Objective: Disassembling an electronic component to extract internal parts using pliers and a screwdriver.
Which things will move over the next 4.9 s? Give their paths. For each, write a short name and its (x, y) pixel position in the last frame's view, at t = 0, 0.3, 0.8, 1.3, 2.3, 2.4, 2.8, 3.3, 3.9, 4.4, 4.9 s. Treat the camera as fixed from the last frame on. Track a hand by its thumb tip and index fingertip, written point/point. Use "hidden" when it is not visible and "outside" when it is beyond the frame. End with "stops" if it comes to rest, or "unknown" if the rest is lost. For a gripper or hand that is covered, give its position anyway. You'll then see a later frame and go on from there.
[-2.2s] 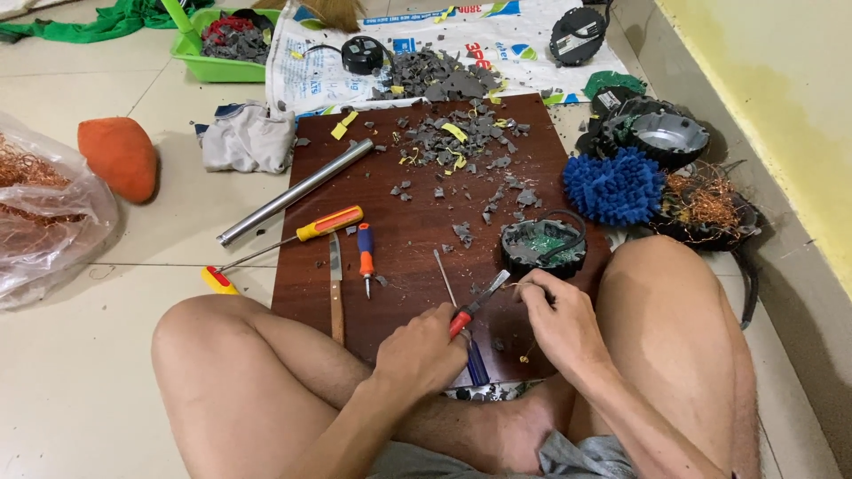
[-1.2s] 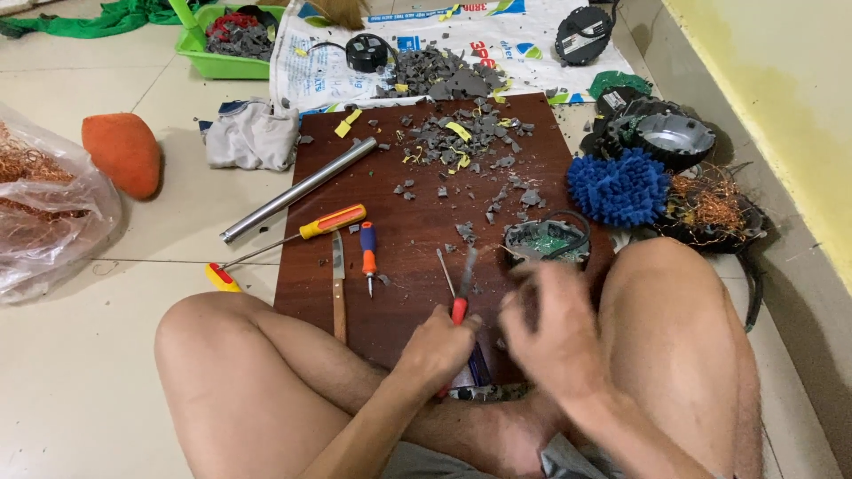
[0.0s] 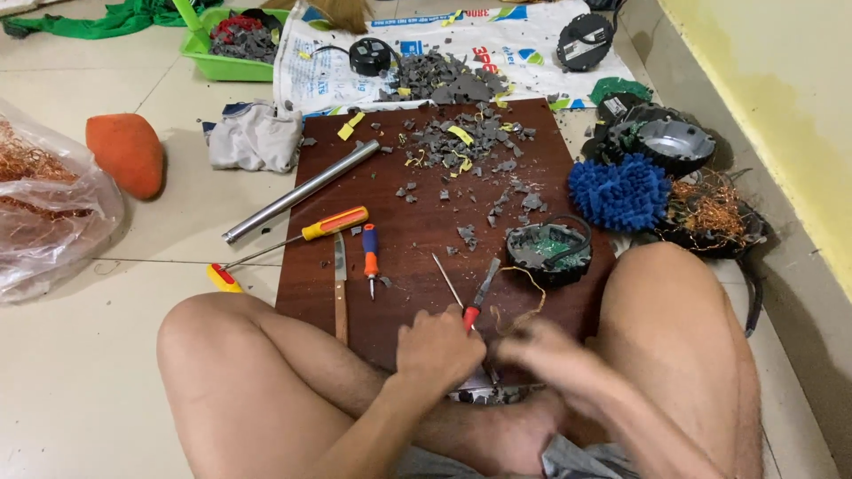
red and black pliers: (471, 313) (474, 318) (430, 303) (419, 293) stops
strand of copper wire: (528, 286) (564, 269) (486, 268) (483, 278) (515, 290) (517, 291) (498, 294) (519, 294) (501, 295) (445, 253) hidden
left hand: (468, 338)/(457, 329) (458, 336)/(454, 326) (457, 278)/(433, 286) (491, 286)/(497, 286) (511, 301)/(517, 297) (512, 300)/(520, 296) (479, 291)/(485, 291) (505, 301)/(516, 293) (487, 305)/(487, 308) (463, 272)/(465, 270) (517, 342)/(525, 335)
right hand: (495, 355)/(485, 345) (528, 270)/(543, 240) (519, 290)/(508, 275) (515, 305)/(504, 285) (522, 290)/(509, 293) (526, 287)/(510, 292) (511, 304)/(502, 307) (529, 287)/(522, 290) (534, 290)/(535, 301) (575, 230)/(564, 267) (534, 271)/(524, 298)

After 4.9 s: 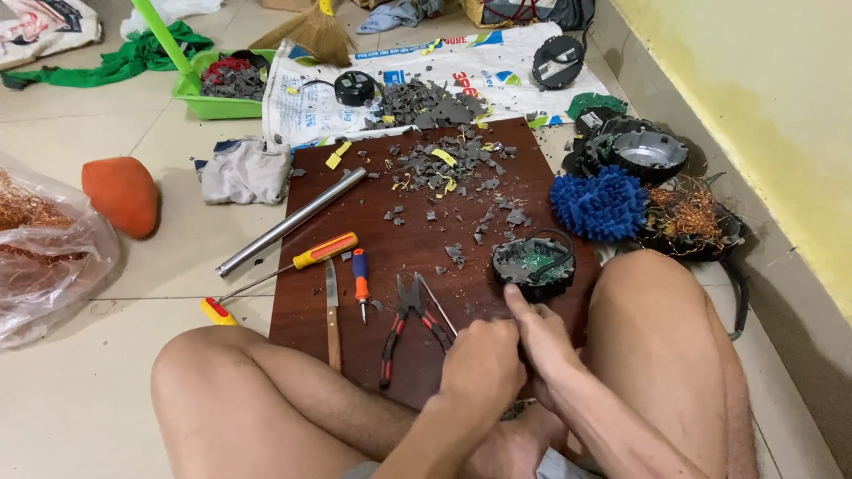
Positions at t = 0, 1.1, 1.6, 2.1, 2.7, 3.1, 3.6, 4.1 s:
red and black pliers: (413, 317) (411, 315) (385, 305) stops
dark blue handled screwdriver: (449, 325) (449, 325) (449, 325) (441, 353) (475, 342) (477, 314) (484, 337) (490, 341)
round black housing with green circuit board: (532, 266) (532, 266) (516, 277) (513, 276) (515, 279) (527, 278) (519, 282) (513, 292)
left hand: (500, 357)/(508, 350) (453, 334)/(398, 325) (475, 339)/(435, 346) (439, 368)/(442, 364) (476, 362)/(478, 361) (478, 324)/(480, 324) (475, 372)/(483, 348) (496, 357)/(500, 344)
right hand: (510, 286)/(505, 312) (529, 244)/(606, 276) (523, 303)/(558, 281) (526, 276)/(541, 248) (523, 281)/(549, 257) (535, 282)/(573, 267) (531, 280)/(558, 276) (523, 289)/(550, 290)

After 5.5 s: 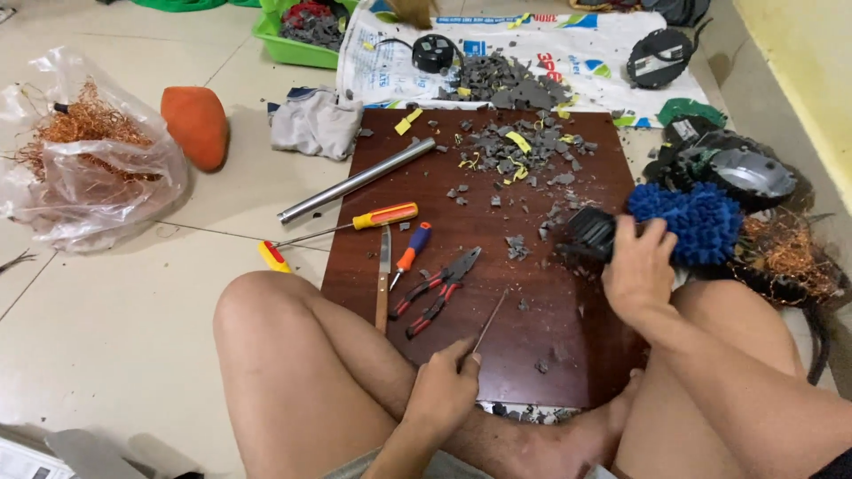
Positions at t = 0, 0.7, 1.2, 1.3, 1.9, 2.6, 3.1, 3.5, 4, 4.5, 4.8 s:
dark blue handled screwdriver: (475, 349) (527, 355) (538, 347) (539, 347) (542, 342) (555, 357) (551, 363) (544, 352) (548, 358) (586, 353) (583, 348)
round black housing with green circuit board: (591, 237) (591, 290) (591, 291) (590, 291) (587, 284) (591, 287) (590, 288) (590, 290) (589, 290) (590, 285) (598, 284)
left hand: (473, 356)/(480, 342) (521, 368)/(532, 368) (532, 367)/(543, 354) (538, 368)/(545, 350) (514, 374)/(537, 350) (555, 361)/(557, 347) (542, 363)/(543, 361) (532, 376)/(544, 352) (542, 372)/(556, 370) (595, 395)/(578, 357) (644, 382)/(578, 345)
right hand: (622, 268)/(623, 224) (600, 292)/(616, 277) (602, 295)/(617, 274) (602, 286)/(617, 276) (597, 283)/(606, 270) (601, 285)/(613, 273) (602, 286)/(614, 273) (602, 286)/(616, 274) (602, 286)/(615, 272) (603, 284)/(620, 271) (611, 284)/(639, 275)

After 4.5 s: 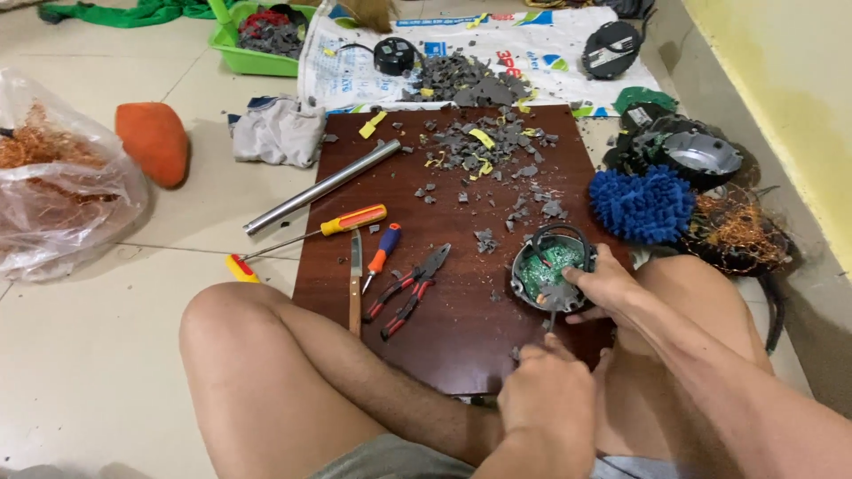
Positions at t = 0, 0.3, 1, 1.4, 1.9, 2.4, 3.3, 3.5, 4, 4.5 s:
dark blue handled screwdriver: (550, 335) (548, 330) (557, 306) (559, 311) (561, 317) (508, 352) (540, 324) (538, 331) (493, 333) (507, 326)
round black housing with green circuit board: (552, 270) (561, 268) (567, 257) (577, 254) (579, 251) (533, 290) (569, 273) (568, 277) (546, 284) (543, 287)
left hand: (559, 375)/(543, 340) (605, 358)/(544, 328) (573, 339)/(564, 326) (571, 308)/(581, 316) (556, 317)/(569, 300) (478, 403)/(504, 353) (523, 348)/(537, 330) (523, 358)/(544, 324) (471, 348)/(503, 329) (497, 348)/(508, 341)
right hand: (563, 268)/(579, 254) (571, 267)/(598, 257) (581, 257)/(607, 229) (588, 255)/(615, 225) (596, 251)/(620, 225) (548, 284)/(557, 257) (577, 280)/(612, 246) (584, 280)/(608, 254) (558, 281)/(569, 257) (551, 288)/(564, 264)

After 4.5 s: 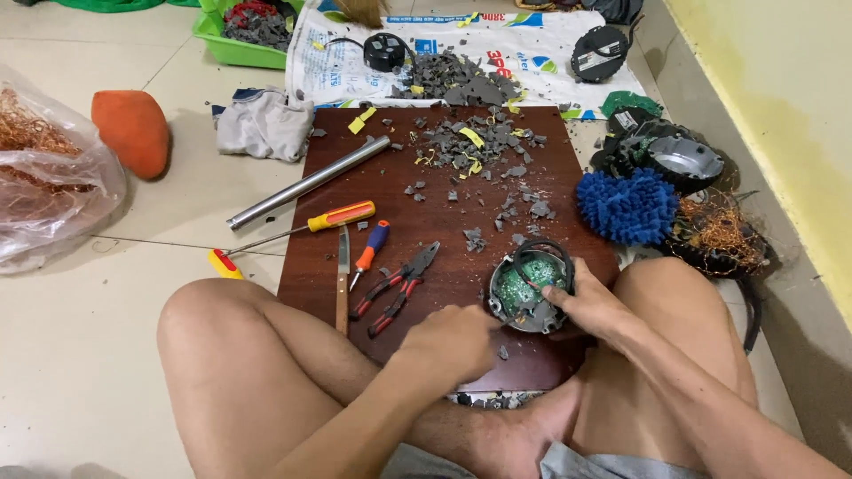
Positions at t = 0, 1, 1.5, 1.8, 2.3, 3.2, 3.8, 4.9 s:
dark blue handled screwdriver: (495, 326) (476, 338) (472, 346) (466, 348) (469, 345) (473, 341) (453, 327) (472, 326)
left hand: (485, 348)/(496, 341) (464, 336)/(481, 341) (454, 373)/(476, 351) (447, 364)/(459, 375) (496, 333)/(497, 340) (469, 349)/(474, 340) (448, 339)/(454, 334) (465, 339)/(475, 329)
right hand: (539, 288)/(552, 265) (544, 283)/(557, 265) (535, 271)/(577, 263) (539, 265)/(551, 270) (531, 273)/(523, 261) (558, 272)/(556, 266) (531, 270)/(524, 260) (562, 270)/(579, 258)

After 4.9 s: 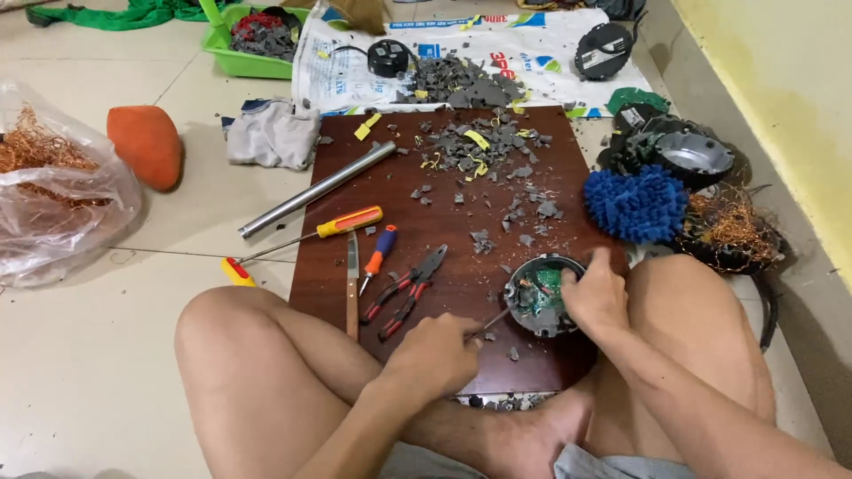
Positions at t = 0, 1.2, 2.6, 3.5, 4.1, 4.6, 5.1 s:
dark blue handled screwdriver: (479, 331) (443, 338) (443, 337) (442, 342) (453, 349) (453, 353) (481, 305)
round black housing with green circuit board: (546, 295) (574, 260) (574, 265) (584, 267) stops
small copper coil part: (524, 283) hidden hidden (485, 307) stops
left hand: (473, 345)/(483, 334) (446, 350)/(445, 346) (448, 351)/(441, 350) (440, 367)/(440, 347) (442, 372)/(448, 367) (440, 379)/(447, 378) (466, 353)/(470, 353)
right hand: (570, 273)/(587, 260) (559, 250)/(564, 250) (577, 255)/(565, 245) (501, 315)/(496, 306) (493, 308)/(496, 302) (489, 315)/(485, 305) (494, 314)/(493, 311)

